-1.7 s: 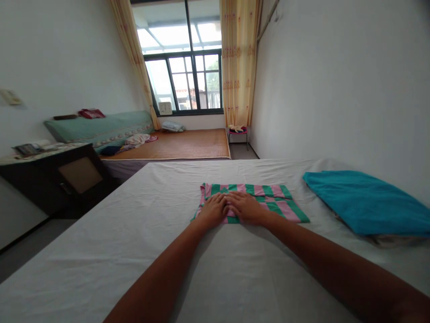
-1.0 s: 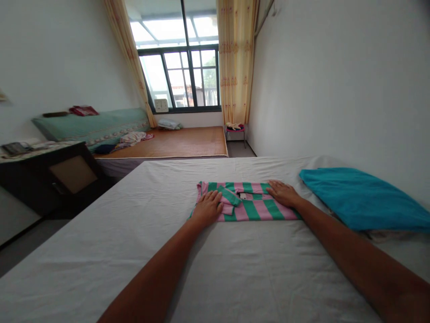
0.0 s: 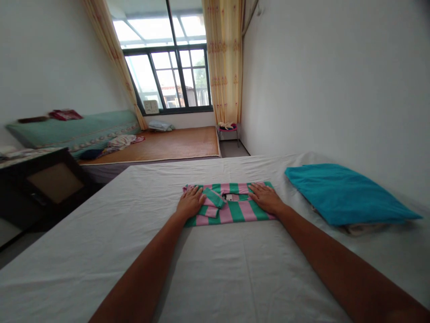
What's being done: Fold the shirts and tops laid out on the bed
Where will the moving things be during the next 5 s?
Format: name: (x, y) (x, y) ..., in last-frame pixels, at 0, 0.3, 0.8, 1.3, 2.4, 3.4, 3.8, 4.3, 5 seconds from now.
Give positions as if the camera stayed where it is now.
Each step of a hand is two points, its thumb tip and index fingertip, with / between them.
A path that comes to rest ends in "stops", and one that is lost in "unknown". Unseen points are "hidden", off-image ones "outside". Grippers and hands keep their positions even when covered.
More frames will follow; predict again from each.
green and pink striped shirt: (230, 204) (233, 205) (235, 204) (235, 204) (217, 206) (199, 208) (195, 209) (197, 208) (200, 207)
right hand: (250, 196)/(249, 187) (260, 191)/(259, 185) (265, 190)/(273, 188) (265, 190)/(272, 189) (227, 199)/(225, 193) (209, 187)/(209, 182) (189, 184)/(190, 187) (195, 206)/(197, 196) (204, 193)/(205, 187)

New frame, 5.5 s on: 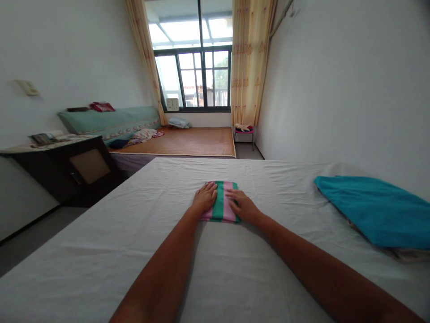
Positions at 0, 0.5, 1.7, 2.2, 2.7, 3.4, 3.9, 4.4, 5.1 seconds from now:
green and pink striped shirt: (221, 202) (222, 200) (252, 200) (252, 198) (250, 199) (254, 196) (362, 178) (383, 200) (397, 205)
left hand: (216, 191)/(217, 185) (217, 191)/(218, 186) (243, 208)/(247, 199) (237, 202)/(238, 193) (236, 202)/(237, 193) (234, 200)/(235, 192) stops

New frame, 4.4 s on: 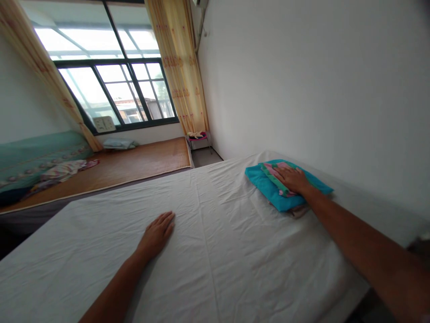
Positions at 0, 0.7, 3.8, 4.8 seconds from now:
green and pink striped shirt: (286, 178) (291, 179) (99, 257) outside
turquoise shirt: (282, 192) (282, 192) (125, 247) (117, 255)
brown and white zebra-striped top: hidden hidden (171, 232) (82, 270)
beige garment: (299, 211) (299, 211) (174, 253) (186, 253)
left hand: (173, 224)/(175, 215) (173, 224)/(175, 215) (121, 251)/(126, 246) outside
right hand: (278, 175)/(274, 169) (270, 183)/(265, 177) unknown

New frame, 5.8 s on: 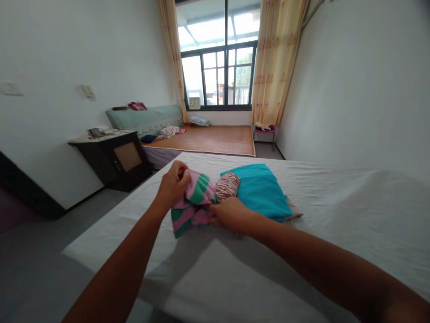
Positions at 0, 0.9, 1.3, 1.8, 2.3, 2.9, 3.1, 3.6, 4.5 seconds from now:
turquoise shirt: (261, 190) (261, 190) (261, 190) (262, 194) (264, 193) (263, 193) (261, 196) (262, 199) (238, 168)
brown and white zebra-striped top: (227, 188) (227, 188) (227, 205) (226, 196) (227, 205) (228, 221) stops
right hand: (211, 220)/(208, 209) (229, 177)/(231, 179) (256, 184)/(254, 183) (271, 186)/(268, 185) (271, 183)/(271, 181) (253, 186)/(246, 181) (249, 196)/(246, 194) (248, 197)/(246, 195) (282, 166)/(277, 165)

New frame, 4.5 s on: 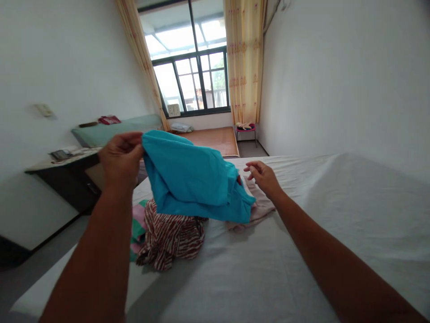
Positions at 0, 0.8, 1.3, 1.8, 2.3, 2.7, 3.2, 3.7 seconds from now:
turquoise shirt: (195, 179) (125, 112) (156, 199) (161, 200) stops
light pink top: (247, 186) (247, 186) (232, 194) (230, 194) (233, 194) (206, 193) (203, 171) (171, 185)
beige garment: (259, 209) (259, 209) (259, 209) (259, 209) (255, 211) (244, 201) (245, 204) (243, 202)
left hand: (153, 145)/(148, 139) (65, 100)/(45, 84) (130, 178)/(131, 174) (218, 192)/(221, 186) (226, 192)/(224, 193) (207, 166)/(207, 167) (178, 151)/(174, 154) (135, 165)/(131, 162)
right hand: (249, 167)/(246, 166) (244, 180)/(241, 179) (244, 193)/(245, 192) (238, 184)/(238, 184) (252, 178)/(251, 178) (254, 180)/(253, 181) (253, 182)/(252, 183) (260, 181)/(261, 179)

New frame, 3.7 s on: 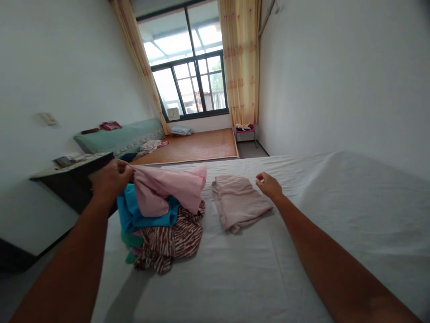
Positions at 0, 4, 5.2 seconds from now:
light pink top: (168, 188) (264, 201) (261, 202)
beige garment: (240, 202) (152, 195) (154, 196)
left hand: (132, 170)/(128, 167) (163, 202)/(163, 200) (222, 194)/(223, 191)
right hand: (256, 181)/(257, 179) (288, 162)/(288, 160) (292, 186)/(290, 184)

